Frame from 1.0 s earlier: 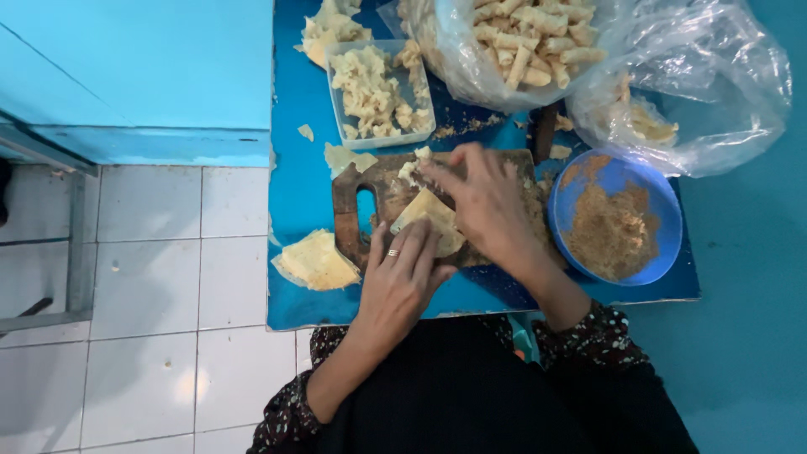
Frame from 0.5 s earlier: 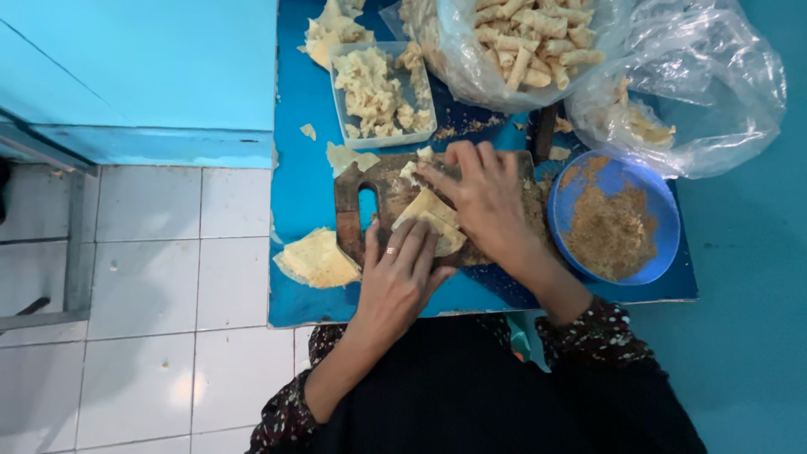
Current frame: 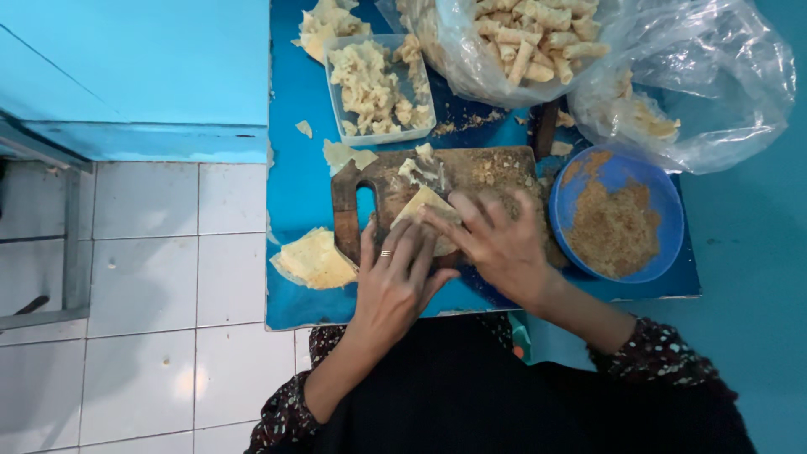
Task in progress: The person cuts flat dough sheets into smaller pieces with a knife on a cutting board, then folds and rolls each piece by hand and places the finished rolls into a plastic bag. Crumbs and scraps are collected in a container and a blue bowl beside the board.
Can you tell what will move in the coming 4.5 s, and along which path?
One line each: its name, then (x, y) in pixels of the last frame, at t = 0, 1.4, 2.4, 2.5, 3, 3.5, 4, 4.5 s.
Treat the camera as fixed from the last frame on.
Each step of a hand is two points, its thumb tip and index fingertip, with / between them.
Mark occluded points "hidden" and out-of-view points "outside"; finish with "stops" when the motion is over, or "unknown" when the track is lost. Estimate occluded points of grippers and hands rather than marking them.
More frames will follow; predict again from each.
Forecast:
left hand: (452, 273)/(429, 232) (447, 271)/(428, 235) (449, 272)/(429, 234) (448, 270)/(429, 233) (448, 271)/(431, 236) (441, 281)/(432, 245) (390, 260)/(377, 240) (395, 255)/(391, 251)
right hand: (450, 239)/(423, 209) (438, 237)/(445, 231) (462, 209)/(439, 177) (459, 229)/(434, 200) (465, 218)/(445, 188) (621, 225)/(610, 189) (576, 254)/(571, 212) (448, 255)/(455, 232)

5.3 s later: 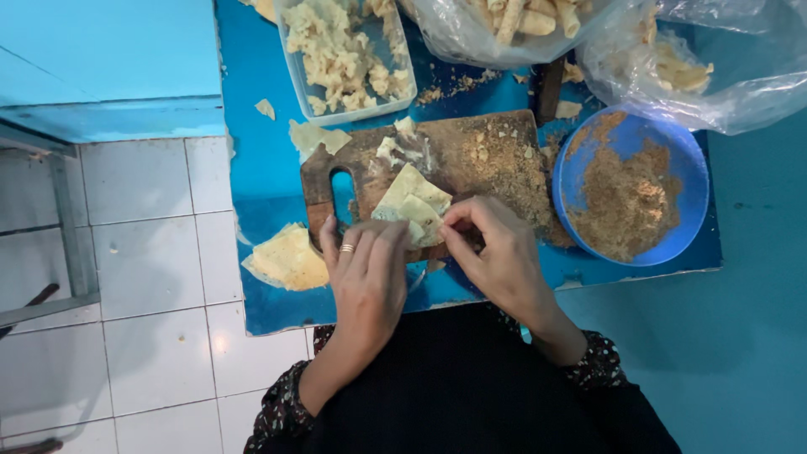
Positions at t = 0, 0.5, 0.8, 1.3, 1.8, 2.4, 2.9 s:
pale yellow dough wrapper: (412, 208) (411, 203) (406, 199) (403, 194) (403, 194) (404, 191) (403, 187)
left hand: (401, 240)/(400, 224) (399, 253)/(398, 229) (401, 232)/(397, 218) (406, 226)/(399, 219) (403, 217)/(398, 209) (402, 216)/(397, 213) (400, 214)/(397, 205)
right hand: (444, 229)/(451, 218) (429, 244)/(417, 219) (417, 263)/(415, 223) (420, 215)/(419, 203) (430, 226)/(415, 187) (422, 206)/(421, 196) (417, 204)/(419, 192)

